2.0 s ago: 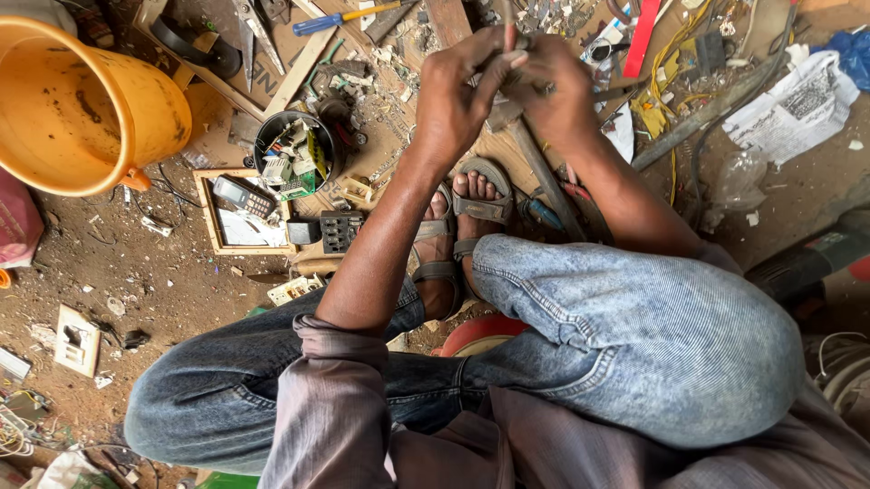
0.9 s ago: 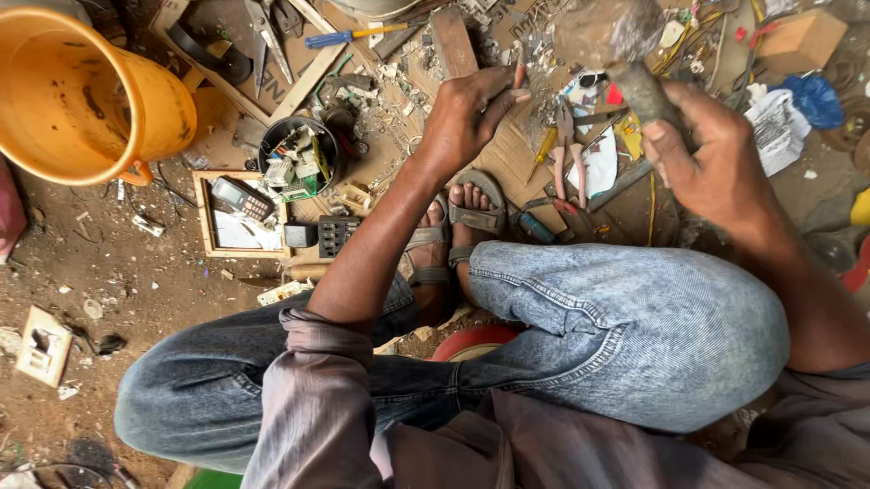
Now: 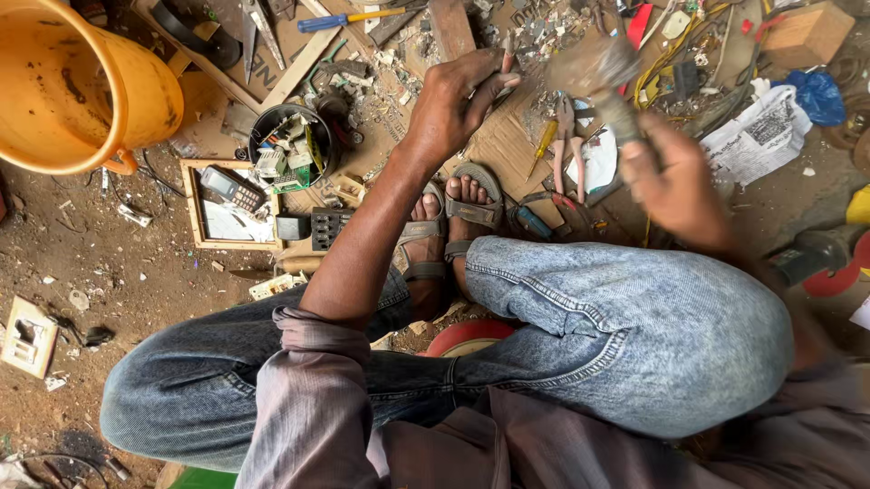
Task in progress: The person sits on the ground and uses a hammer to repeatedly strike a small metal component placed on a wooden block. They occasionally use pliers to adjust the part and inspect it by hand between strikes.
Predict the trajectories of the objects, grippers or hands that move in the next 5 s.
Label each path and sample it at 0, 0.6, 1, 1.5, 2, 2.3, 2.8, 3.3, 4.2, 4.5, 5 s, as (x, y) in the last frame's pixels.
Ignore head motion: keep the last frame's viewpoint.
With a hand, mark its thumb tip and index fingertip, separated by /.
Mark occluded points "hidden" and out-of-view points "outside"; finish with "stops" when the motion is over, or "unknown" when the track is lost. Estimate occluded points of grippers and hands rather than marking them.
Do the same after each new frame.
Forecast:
hammer: (616, 109) (616, 65) (629, 86) (529, 133) (522, 132) (551, 153) stops
grey metal piston: hidden hidden hidden hidden hidden (403, 72) (691, 254) (724, 274) hidden hidden hidden
thin rusty metal punch: (507, 57) (511, 69) (493, 68) hidden hidden hidden (672, 215) (700, 238) hidden hidden hidden
left hand: (505, 82)/(509, 66) (511, 88)/(517, 71) (494, 86)/(494, 74) (403, 137)/(400, 136) (355, 96)/(361, 48) (428, 86)/(412, 62) (646, 274)/(710, 214) (708, 304)/(733, 207) (597, 137)/(603, 84) (561, 87)/(562, 51) (517, 58)/(519, 36)
right hand: (627, 149)/(619, 138) (639, 107)/(633, 25) (653, 130)/(651, 73) (533, 164)/(542, 127) (523, 181)/(533, 136) (571, 154)/(575, 122) (723, 313)/(818, 229) (687, 304)/(792, 229) outside (843, 417)/(843, 397) (835, 359)/(832, 361)

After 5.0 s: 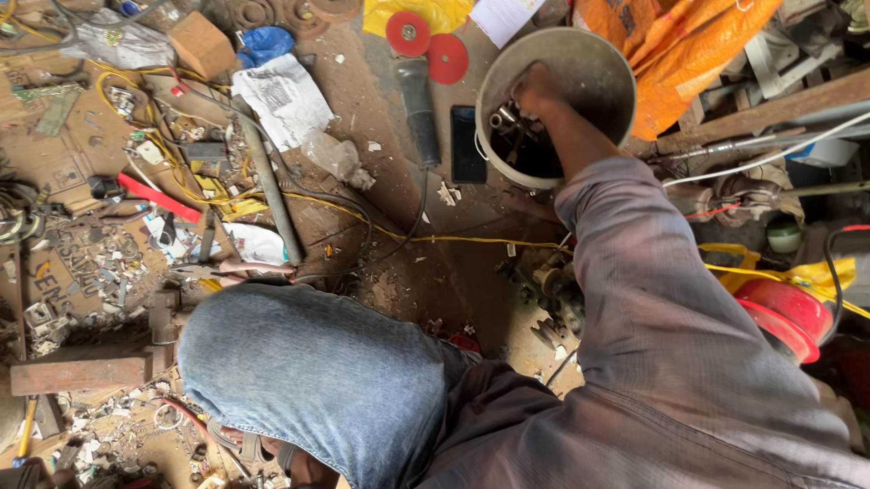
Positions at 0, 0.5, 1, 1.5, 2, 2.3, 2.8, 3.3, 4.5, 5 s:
grey metal piston: hidden (38, 443) (65, 481) (147, 391) (146, 399) (144, 393) (149, 391) (153, 388) (137, 386) (150, 373)
short tan metal rod: hidden hidden (484, 88) (258, 189) (157, 334) (115, 374) (136, 381) (141, 376) hidden hidden
left hand: (32, 457)/(20, 440) (26, 453)/(28, 434) (48, 474)/(47, 466) (165, 402)/(139, 399) (170, 391)/(114, 403) (172, 388)/(122, 396) (172, 384)/(124, 389) (176, 377)/(124, 385) (133, 399)/(120, 390) (115, 400)/(114, 389)
right hand: (515, 88)/(519, 87) (515, 98)/(527, 86) (514, 39)/(506, 57) (240, 184)/(242, 183) (164, 351)/(143, 351) (130, 386)/(124, 391) (144, 388)/(134, 390) (146, 381)/(142, 382) (206, 337)/(174, 327) (174, 372)/(132, 366)

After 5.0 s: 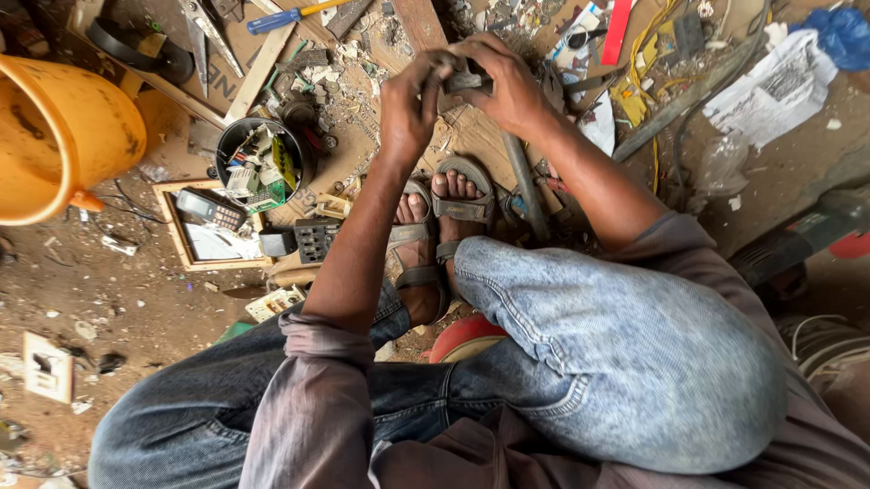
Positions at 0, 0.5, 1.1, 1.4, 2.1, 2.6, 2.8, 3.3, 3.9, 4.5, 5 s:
hammer: (517, 156) (517, 156) (517, 156) (517, 156) (517, 156) (517, 156) (517, 156) (517, 156) (517, 156) (511, 132) (469, 129)
grey metal piston: (464, 82) (455, 85) (498, 79) (516, 92) (472, 95) (461, 87) (462, 65) (460, 79) (444, 94) (436, 94) (417, 93)
left hand: (438, 66)/(449, 59) (431, 54)/(437, 52) (330, 73)/(343, 67) (300, 107)/(314, 110) (358, 114)/(361, 119) (366, 97)/(366, 96) (362, 114)/(357, 113) (360, 126)/(360, 133) (447, 118)/(434, 72) (446, 112)/(424, 72) (445, 111)/(419, 66)
right hand: (457, 98)/(455, 53) (477, 74)/(465, 63) (518, 74)/(504, 61) (533, 88)/(521, 80) (490, 90)/(478, 77) (481, 74)/(466, 66) (475, 69)/(459, 57) (473, 75)/(468, 69) (465, 75)/(457, 71) (520, 172)/(531, 150) (490, 159)/(493, 136)

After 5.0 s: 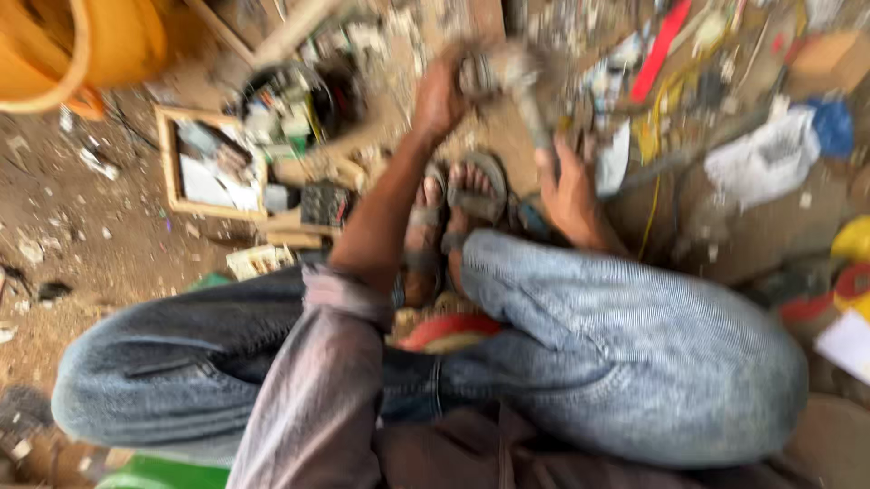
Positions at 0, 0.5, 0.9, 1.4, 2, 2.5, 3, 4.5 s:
hammer: (533, 115) (533, 117) (543, 109) (545, 106) (576, 108) (590, 150) hidden (554, 186)
grey metal piston: (480, 73) (485, 82) (492, 70) (493, 72) (503, 79) (501, 71) (478, 79) (483, 80)
left hand: (501, 98)/(490, 48) (505, 100)/(492, 54) (507, 97)/(488, 49) (508, 97)/(486, 40) (507, 100)/(488, 55) (514, 90)/(495, 48) (488, 93)/(470, 58) (466, 56)/(461, 61)
right hand: (546, 149)/(554, 128) (541, 147)/(555, 124) (554, 150)/(563, 129) (552, 143)/(560, 125) (581, 141)/(584, 146) (591, 183)/(599, 177) (604, 205)/(606, 207) (550, 207)/(559, 212)

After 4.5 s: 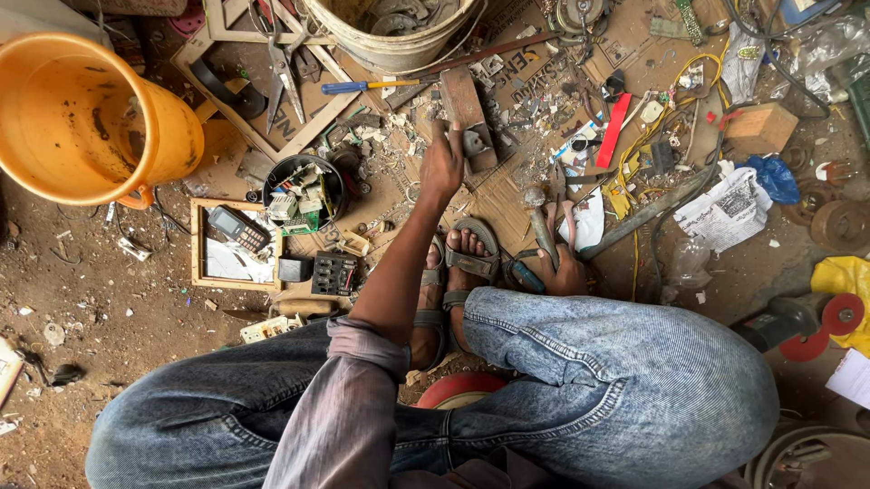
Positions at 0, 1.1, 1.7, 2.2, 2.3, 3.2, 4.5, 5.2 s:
hammer: (542, 231) (517, 169) (516, 177) (521, 161) (541, 167) (534, 165) (528, 173) (535, 165)
left hand: (455, 122)/(451, 128) (479, 163)/(469, 130) (480, 166)/(473, 125) (482, 166)/(472, 128) (482, 166)/(473, 127) (481, 170)/(471, 134) (486, 165)/(469, 126) (479, 163)/(468, 123)
right hand: (541, 250)/(550, 255) (525, 205)/(535, 202) (521, 199)/(534, 200) (526, 198)/(533, 194) (533, 199)/(539, 197) (532, 209)/(537, 208) (529, 198)/(540, 189) (532, 198)/(539, 188)

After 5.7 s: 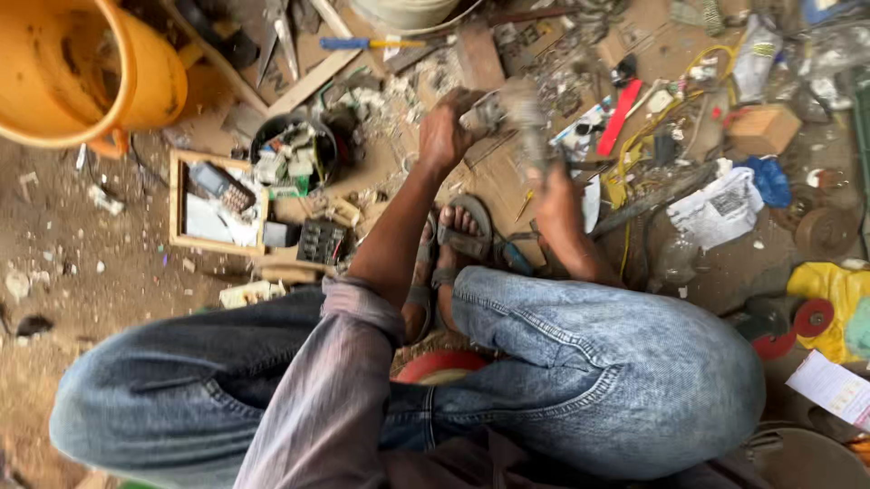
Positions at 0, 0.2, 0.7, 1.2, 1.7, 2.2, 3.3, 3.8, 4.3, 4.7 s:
hammer: (531, 139) (532, 134) (543, 141) (537, 185) (541, 228) stops
grey metal piston: (483, 114) (482, 115) (486, 120) (483, 126) (499, 103) (523, 141) (615, 216) (607, 241) (600, 209) (573, 221)
thin rusty metal punch: hidden hidden hidden hidden hidden hidden (569, 213) (538, 235) (543, 171) hidden
left hand: (489, 142)/(479, 103) (494, 140)/(480, 99) (491, 138)/(485, 95) (490, 133)/(492, 92) (507, 126)/(500, 87) (529, 161)/(521, 125) (614, 248)/(605, 169) (591, 293)/(608, 189) (581, 187)/(615, 168) (530, 190)/(574, 183)
right hand: (532, 181)/(543, 186) (532, 175)/(541, 180) (542, 173)/(547, 173) (542, 208)/(559, 192) (679, 85)/(679, 92) (657, 77)/(677, 65) (628, 284)/(676, 222) (596, 285)/(615, 253) (589, 249)/(607, 220) (561, 268)/(619, 239)

